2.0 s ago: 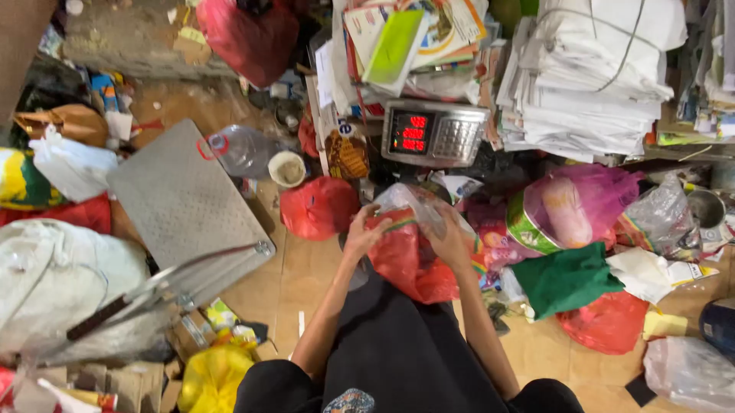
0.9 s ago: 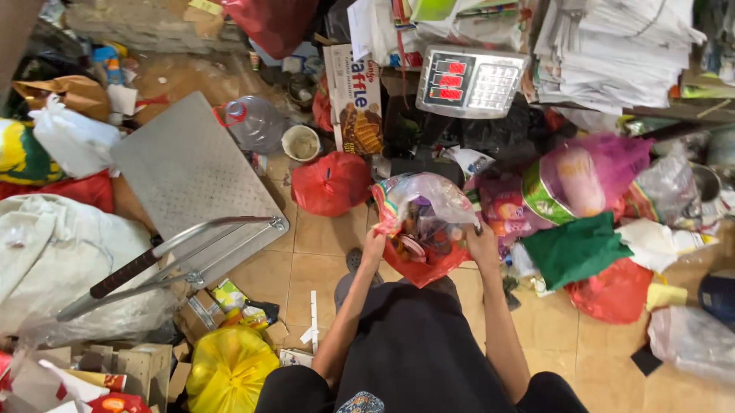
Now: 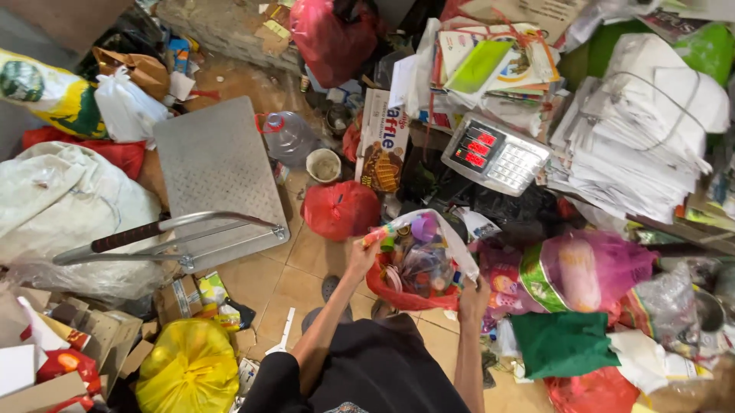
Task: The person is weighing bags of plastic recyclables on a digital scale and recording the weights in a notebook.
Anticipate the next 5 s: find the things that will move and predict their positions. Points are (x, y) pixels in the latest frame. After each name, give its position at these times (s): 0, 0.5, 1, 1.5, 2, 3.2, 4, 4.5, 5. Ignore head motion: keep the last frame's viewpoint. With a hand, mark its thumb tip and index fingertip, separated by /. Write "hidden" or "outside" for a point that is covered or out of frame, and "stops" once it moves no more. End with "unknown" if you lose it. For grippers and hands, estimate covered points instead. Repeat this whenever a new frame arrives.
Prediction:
red and clear plastic bag of bottle caps: (418, 262) (321, 215) (103, 144) (166, 209) (166, 223) (141, 222) (176, 276) (207, 312) (243, 347)
grey metal platform trolley: (220, 184) (220, 184) (220, 184) (220, 184) (220, 184) (209, 191) (226, 228) (244, 249) (267, 272)
left hand: (380, 241)/(381, 245) (270, 188)/(277, 192) (37, 165)/(43, 157) (122, 208)/(130, 220) (138, 234)/(137, 235) (120, 258)/(127, 266) (175, 327)/(170, 321) (214, 379)/(206, 345) (255, 394)/(251, 389)
right hand: (468, 274)/(469, 267) (382, 203)/(381, 201) (176, 117)/(174, 119) (206, 192)/(209, 187) (193, 201)/(207, 201) (169, 261)/(168, 249) (216, 301)/(217, 294) (243, 340)/(243, 331) (284, 381)/(284, 372)

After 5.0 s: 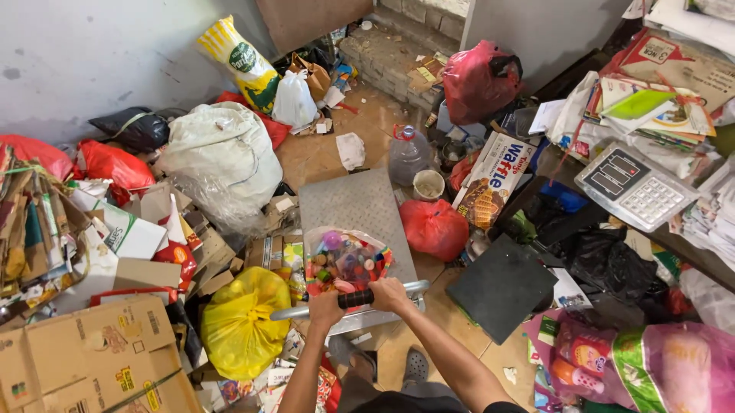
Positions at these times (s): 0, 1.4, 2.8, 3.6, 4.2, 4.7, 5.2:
red and clear plastic bag of bottle caps: (348, 263) (380, 395) outside outside outside outside outside
grey metal platform trolley: (356, 243) (371, 347) outside outside outside outside outside
left hand: (345, 304)/(342, 299) outside outside outside outside outside outside
right hand: (374, 301)/(375, 294) outside outside outside outside outside outside

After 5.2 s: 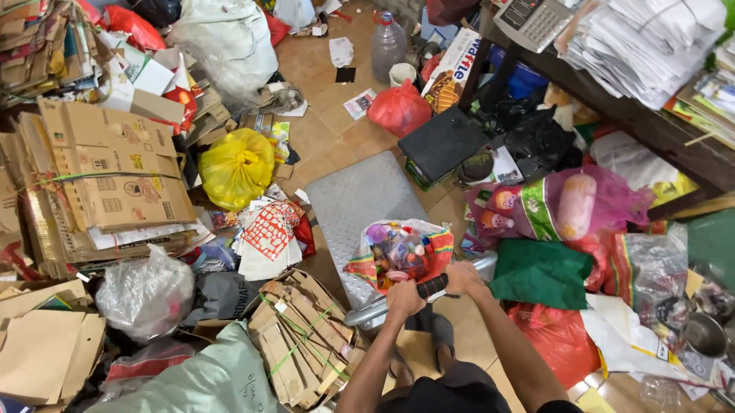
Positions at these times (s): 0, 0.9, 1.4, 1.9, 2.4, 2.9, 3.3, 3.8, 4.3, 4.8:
red and clear plastic bag of bottle caps: (399, 254) (445, 295) (465, 337) (474, 392) outside outside outside outside outside outside
grey metal platform trolley: (376, 227) (433, 274) (444, 315) (446, 362) outside outside outside outside outside outside
left hand: (425, 297)/(414, 291) (462, 346)/(454, 335) (493, 394)/(475, 382) outside outside outside outside outside outside outside
right hand: (449, 287)/(447, 280) (487, 331)/(480, 323) (513, 376)/(507, 367) outside outside outside outside outside outside outside

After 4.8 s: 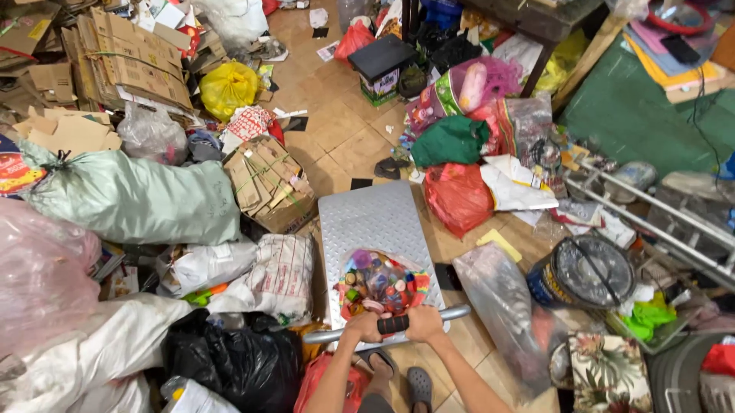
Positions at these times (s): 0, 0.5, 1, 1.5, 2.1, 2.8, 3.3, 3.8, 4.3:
red and clear plastic bag of bottle caps: (382, 285) (383, 319) (381, 334) (385, 317) (395, 311) (391, 325) (384, 340) (386, 355) (402, 342)
grey metal platform trolley: (377, 258) (370, 290) (361, 296) (369, 292) (373, 288) (359, 298) (353, 310) (367, 317) (392, 321)
left hand: (377, 338)/(377, 330) (389, 376)/(392, 357) (392, 399)/(393, 383) (398, 375)/(395, 360) (418, 363)/(410, 347) (418, 378)/(411, 362) (404, 408)/(401, 387) outside/(394, 400) (413, 402)/(405, 388)
right hand: (412, 327)/(411, 322) (421, 367)/(423, 360) (429, 386)/(427, 374) (430, 364)/(432, 357) (445, 348)/(441, 340) (447, 360)/(444, 349) (442, 394)/(437, 378) (430, 411)/(431, 401) (446, 388)/(437, 371)

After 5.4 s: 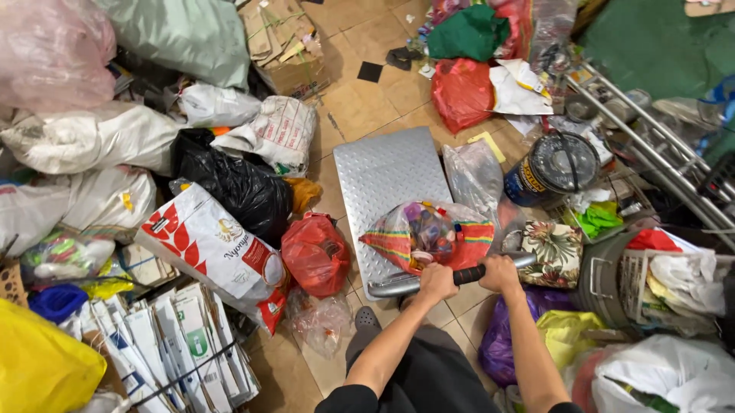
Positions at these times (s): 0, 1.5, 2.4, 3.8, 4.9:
red and clear plastic bag of bottle caps: (427, 235) (452, 346) outside outside outside
grey metal platform trolley: (397, 206) (409, 265) (405, 312) (405, 356) outside
left hand: (453, 287)/(446, 280) (462, 409)/(457, 393) outside outside outside
right hand: (485, 275)/(479, 265) (493, 399)/(492, 389) outside outside outside

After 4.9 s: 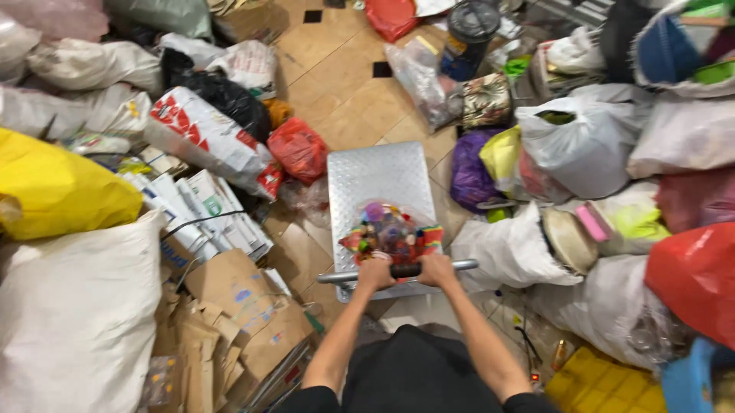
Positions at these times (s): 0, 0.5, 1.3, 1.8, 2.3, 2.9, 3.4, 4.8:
red and clear plastic bag of bottle caps: (390, 234) (402, 251) (422, 309) (417, 338) (411, 332) (475, 305) (618, 356) (572, 357)
grey metal platform trolley: (382, 216) (405, 229) (391, 261) stops
left hand: (393, 278)/(387, 269) (397, 300)/(395, 288) (414, 328)/(410, 328) (379, 342)/(365, 336) (383, 322)/(391, 339) (426, 275)/(433, 282) (576, 286)/(577, 298) (543, 319)/(534, 327)
right hand: (422, 272)/(417, 264) (426, 294)/(425, 287) (452, 360)/(447, 349) (456, 333)/(480, 332) (448, 328)/(450, 339) (530, 317)/(519, 316) outside (612, 390)/(598, 399)

